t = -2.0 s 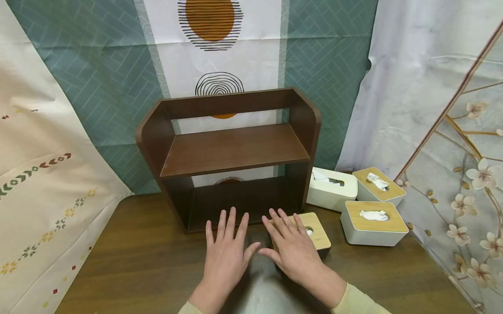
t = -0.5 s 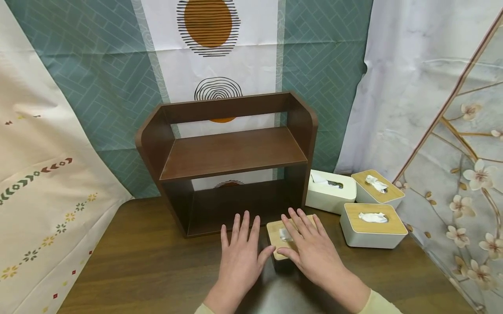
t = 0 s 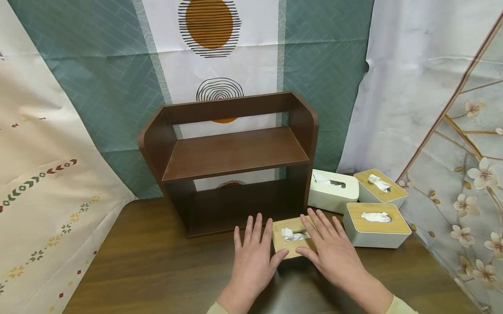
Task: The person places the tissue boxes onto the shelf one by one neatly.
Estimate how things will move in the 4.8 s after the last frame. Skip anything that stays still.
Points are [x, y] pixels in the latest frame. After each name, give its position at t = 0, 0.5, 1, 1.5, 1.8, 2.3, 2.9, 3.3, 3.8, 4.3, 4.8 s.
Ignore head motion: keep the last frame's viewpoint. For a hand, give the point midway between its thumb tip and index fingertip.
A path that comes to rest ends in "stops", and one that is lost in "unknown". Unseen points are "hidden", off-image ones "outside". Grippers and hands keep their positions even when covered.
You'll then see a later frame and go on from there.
black tissue box with wooden lid: [299, 239] [299, 239] [299, 239] [299, 239] [295, 237] [291, 238] [282, 232] [272, 225] [266, 212] [265, 206] [267, 205]
left hand: [277, 235] [289, 242] [287, 245] [285, 245] [285, 245] [280, 246] [268, 241] [260, 234] [252, 219] [253, 211] [254, 209]
right hand: [296, 233] [308, 236] [311, 238] [311, 241] [310, 242] [307, 243] [294, 233] [285, 224] [276, 211] [275, 205] [277, 204]

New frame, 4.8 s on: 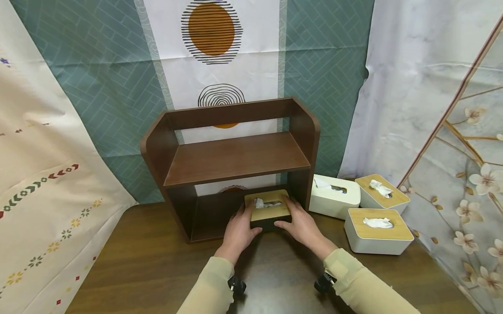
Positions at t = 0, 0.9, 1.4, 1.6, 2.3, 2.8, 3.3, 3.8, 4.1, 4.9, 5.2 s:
left hand: [255, 214] [252, 217] [252, 217] [251, 218] [256, 218] [275, 221] [301, 230] [331, 236] [340, 239] [366, 241] [369, 241]
right hand: [278, 209] [281, 217] [283, 218] [283, 218] [291, 227] [311, 229] [333, 229] [357, 229] [369, 228] [394, 234] [397, 236]

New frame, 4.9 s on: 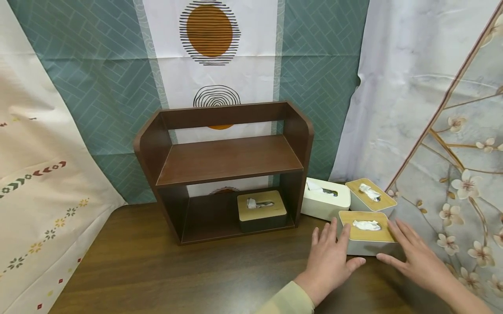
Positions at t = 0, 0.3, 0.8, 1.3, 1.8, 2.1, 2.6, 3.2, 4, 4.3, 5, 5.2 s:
white tissue box with wooden lid: [367, 233] [367, 233] [367, 233] [367, 233] [362, 235] [358, 235] [347, 236] [326, 236] [275, 233] [260, 234] [224, 236] [217, 235]
left hand: [356, 242] [359, 242] [359, 242] [359, 244] [352, 243] [346, 241] [333, 239] [308, 239] [257, 239] [241, 240] [204, 245] [198, 244]
right hand: [382, 236] [385, 237] [385, 238] [384, 234] [381, 235] [377, 234] [369, 231] [344, 234] [292, 230] [275, 231] [239, 232] [233, 232]

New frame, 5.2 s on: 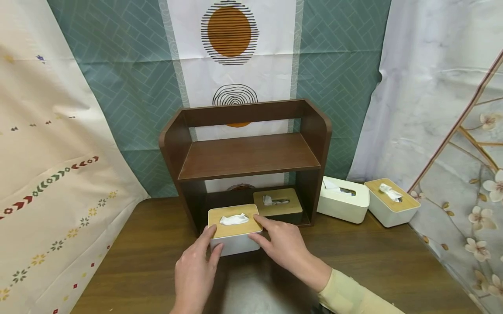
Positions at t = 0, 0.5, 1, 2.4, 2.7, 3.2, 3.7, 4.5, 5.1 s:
white tissue box with wooden lid: [234, 229] [226, 221] [229, 212] stops
left hand: [216, 237] [207, 229] [212, 219] [212, 225] [213, 227] [212, 227] [210, 221] [248, 226] [280, 229]
right hand: [249, 227] [242, 222] [244, 215] [247, 214] [247, 214] [247, 213] [254, 216] [287, 232] [314, 238]

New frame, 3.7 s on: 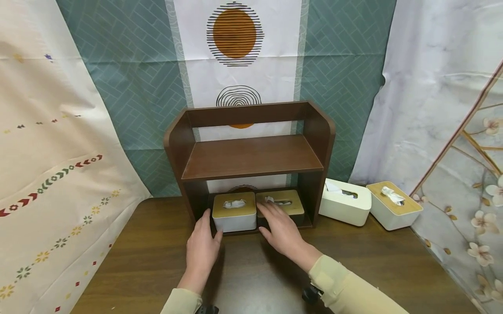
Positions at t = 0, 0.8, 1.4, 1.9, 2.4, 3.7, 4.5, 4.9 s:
cream plastic tissue box: [345, 201] [345, 201] [345, 201] [345, 201] [345, 201] [345, 199] [350, 212] [356, 220]
left hand: [212, 221] [250, 227] [283, 230] [305, 235] [323, 236] [339, 230] stops
right hand: [256, 217] [290, 233] [317, 240] [338, 236] [347, 226] [345, 208] [354, 226] [361, 236]

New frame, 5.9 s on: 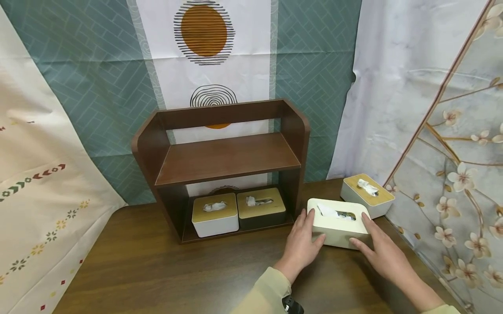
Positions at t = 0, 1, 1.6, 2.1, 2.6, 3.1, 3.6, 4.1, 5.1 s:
cream plastic tissue box: [337, 222] [338, 224] [328, 218] [311, 209] [284, 191] [266, 171] [256, 156] [252, 146] [251, 145]
left hand: [317, 222] [314, 223] [301, 220] [282, 215] [255, 201] [236, 181] [228, 161] [223, 148] [222, 150]
right hand: [355, 227] [358, 227] [350, 220] [334, 212] [310, 193] [291, 171] [279, 152] [272, 140] [274, 144]

